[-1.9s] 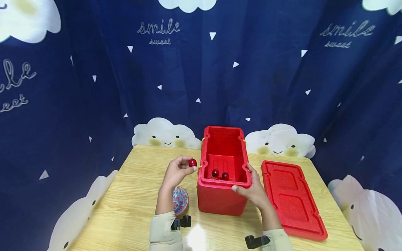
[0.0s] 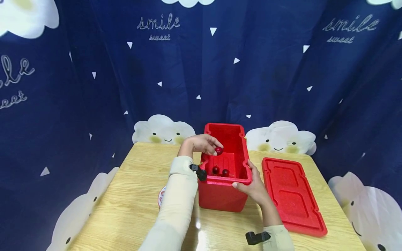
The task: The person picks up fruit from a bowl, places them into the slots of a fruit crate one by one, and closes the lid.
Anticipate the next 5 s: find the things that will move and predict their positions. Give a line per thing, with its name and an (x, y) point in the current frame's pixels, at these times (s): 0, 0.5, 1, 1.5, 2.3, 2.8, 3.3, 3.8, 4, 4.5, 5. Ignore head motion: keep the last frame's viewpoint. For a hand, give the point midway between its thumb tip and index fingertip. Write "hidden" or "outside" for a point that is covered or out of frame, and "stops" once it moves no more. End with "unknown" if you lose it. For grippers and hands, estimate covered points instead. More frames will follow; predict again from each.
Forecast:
left hand: (221, 152) (227, 156) (226, 156) (226, 155) (216, 164) (208, 173) (217, 184) (235, 192) (242, 196) (261, 207) (265, 205)
right hand: (242, 171) (243, 171) (242, 171) (243, 171) (250, 178) (261, 185) (270, 192) (282, 195) (287, 195) (300, 197) (313, 197)

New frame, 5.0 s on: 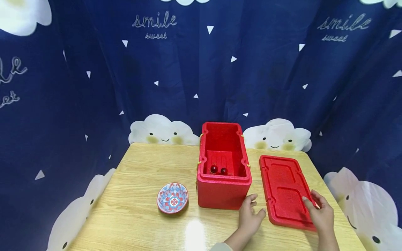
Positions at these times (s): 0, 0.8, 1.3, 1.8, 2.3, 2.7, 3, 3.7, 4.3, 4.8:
red foam crate lid: (289, 190) (289, 190) (289, 190) (288, 190) (286, 190) (287, 186) (287, 183) (288, 180) (295, 170) (285, 158)
left hand: (264, 202) (272, 213) (275, 216) (278, 218) (275, 213) (273, 204) (273, 201) (273, 194) (278, 189) (265, 172)
right hand: (309, 193) (320, 203) (316, 205) (320, 201) (316, 201) (317, 200) (317, 199) (318, 196) (327, 189) (312, 176)

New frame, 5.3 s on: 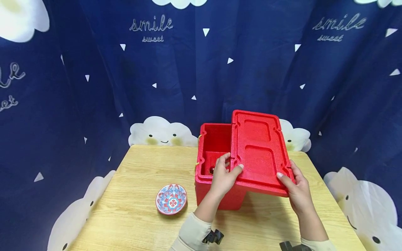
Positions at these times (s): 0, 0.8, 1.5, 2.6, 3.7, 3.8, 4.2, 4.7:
red foam crate lid: (260, 149) (236, 141) (227, 136) (226, 122) (225, 115) stops
left hand: (237, 159) (216, 147) (208, 141) (204, 130) (200, 124) (200, 124) (197, 125) (194, 127)
right hand: (285, 166) (260, 151) (251, 145) (251, 134) (251, 129) (252, 129) (253, 126) (257, 125)

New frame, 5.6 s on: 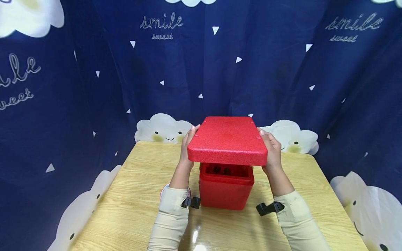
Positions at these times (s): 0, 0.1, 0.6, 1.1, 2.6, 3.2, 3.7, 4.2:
red foam crate lid: (229, 137) (229, 137) (230, 139) (231, 138) (227, 145) stops
left hand: (198, 126) (198, 127) (202, 130) (206, 136) (209, 148) stops
right hand: (261, 130) (261, 130) (261, 132) (259, 137) (250, 148) stops

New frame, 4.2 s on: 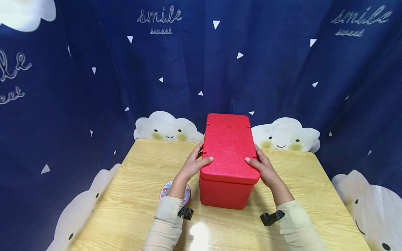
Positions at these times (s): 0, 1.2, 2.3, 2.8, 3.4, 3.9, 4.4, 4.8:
left hand: (210, 149) (210, 149) (209, 150) (210, 137) (211, 128) (212, 129) stops
right hand: (251, 150) (250, 152) (250, 152) (251, 139) (246, 130) stops

